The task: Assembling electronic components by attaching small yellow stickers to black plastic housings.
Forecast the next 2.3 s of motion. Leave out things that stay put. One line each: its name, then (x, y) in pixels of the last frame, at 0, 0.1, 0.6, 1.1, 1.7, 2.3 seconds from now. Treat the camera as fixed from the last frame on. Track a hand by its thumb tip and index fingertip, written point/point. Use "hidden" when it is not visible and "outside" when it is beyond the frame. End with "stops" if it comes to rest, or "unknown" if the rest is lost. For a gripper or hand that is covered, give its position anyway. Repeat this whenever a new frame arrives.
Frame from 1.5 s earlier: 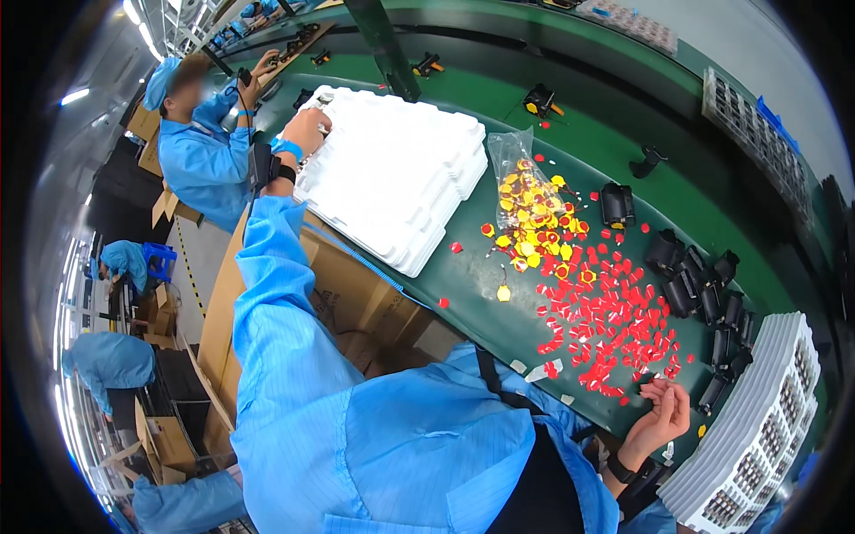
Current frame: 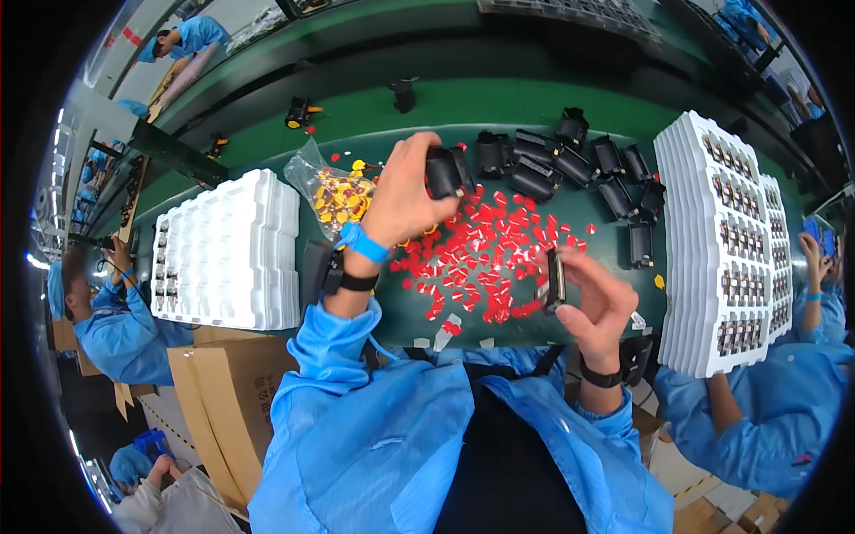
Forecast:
black plastic housing: (446, 172) (472, 204) (495, 275) (496, 278) (492, 280) (494, 290)
narrow black and metal roller module: (554, 280) (567, 265) (531, 265) (538, 263) (530, 277) (519, 289)
left hand: (451, 197)/(435, 143) (467, 231)/(469, 168) (478, 302)/(500, 229) (473, 309)/(501, 229) (482, 310)/(502, 235) (483, 321)/(503, 247)
right hand: (555, 308)/(562, 255) (557, 297)/(574, 234) (530, 312)/(537, 239) (536, 307)/(540, 239) (535, 316)/(532, 254) (519, 339)/(513, 276)

